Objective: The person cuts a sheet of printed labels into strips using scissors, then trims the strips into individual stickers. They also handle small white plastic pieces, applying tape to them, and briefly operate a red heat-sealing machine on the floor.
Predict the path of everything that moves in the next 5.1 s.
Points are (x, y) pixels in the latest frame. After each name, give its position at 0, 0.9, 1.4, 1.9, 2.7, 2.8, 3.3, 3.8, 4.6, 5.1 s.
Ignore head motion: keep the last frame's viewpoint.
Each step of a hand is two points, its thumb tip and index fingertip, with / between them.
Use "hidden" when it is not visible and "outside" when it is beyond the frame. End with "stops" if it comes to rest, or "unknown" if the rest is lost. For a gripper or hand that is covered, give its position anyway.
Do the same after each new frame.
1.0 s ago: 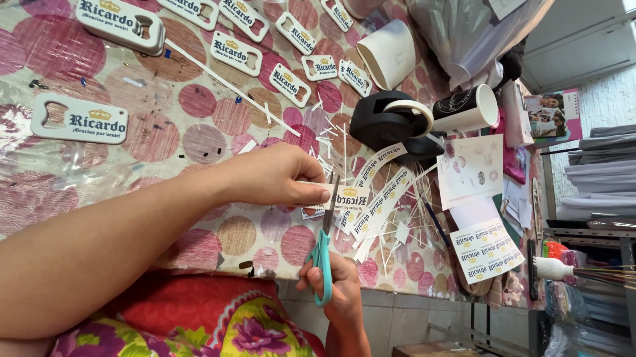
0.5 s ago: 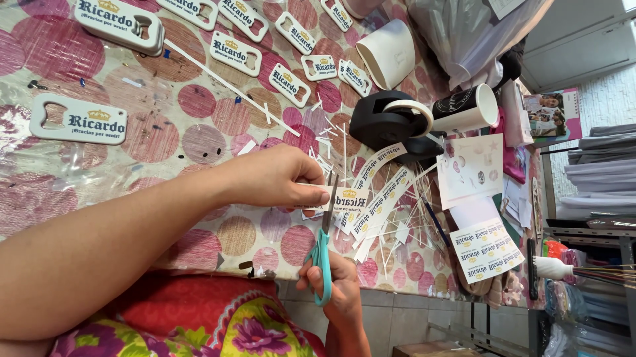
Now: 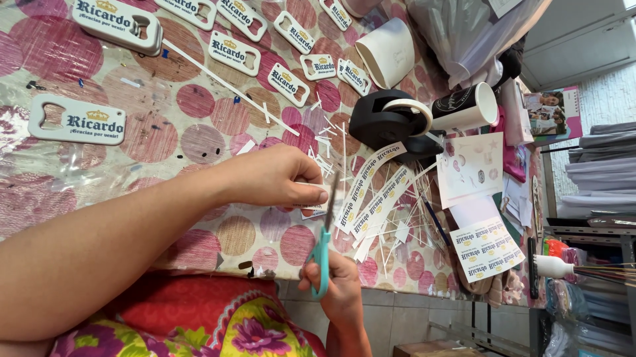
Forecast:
teal-handled scissors: (324, 236) (327, 240) (329, 237) (348, 220) (328, 236) (328, 232) (327, 229) (326, 228) (326, 229) (350, 213)
printed Ricardo paper label: hidden hidden hidden hidden (343, 180) (342, 182) (335, 186) (323, 185) (322, 185) (323, 173)
left hand: (326, 199)/(309, 212) (324, 192)/(301, 203) (323, 196)/(302, 210) (325, 195)/(303, 207) (330, 181)/(316, 189) (329, 183)/(313, 190) (325, 187)/(308, 191) (327, 187)/(310, 192) (328, 188)/(310, 192) (328, 190)/(321, 185)
right hand: (311, 264)/(304, 276) (317, 272)/(303, 271) (316, 267)/(306, 271) (330, 248)/(321, 247) (315, 268)/(302, 262) (312, 261)/(303, 265) (312, 258)/(302, 263) (309, 257)/(305, 269) (313, 258)/(301, 265) (335, 237)/(319, 242)

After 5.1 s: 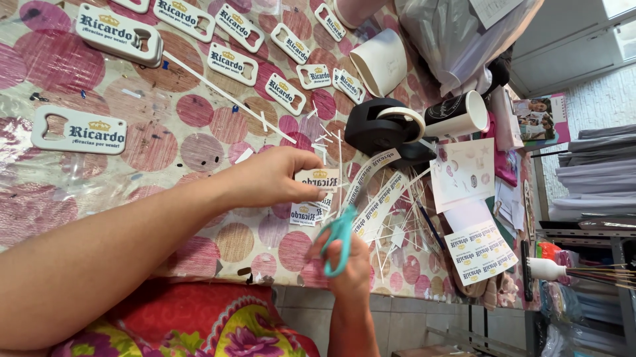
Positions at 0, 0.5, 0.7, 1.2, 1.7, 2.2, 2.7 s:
teal-handled scissors: (346, 218) (392, 203) (395, 203) (390, 201) (331, 226) stops
printed Ricardo paper label: (319, 179) (327, 197) (328, 197) (322, 188) (336, 175) (336, 181) (334, 179)
left hand: (324, 196)/(318, 191) (329, 176)/(334, 192) (322, 203)/(323, 205) (319, 195)/(324, 189) (330, 177)/(311, 171) (329, 184)/(317, 174) (331, 182)/(318, 174)
right hand: (331, 242)/(316, 247) (333, 207)/(360, 190) (336, 206)/(366, 190) (339, 205)/(361, 187) (320, 256)/(305, 256) (321, 253)/(308, 255) (317, 249)/(312, 263)

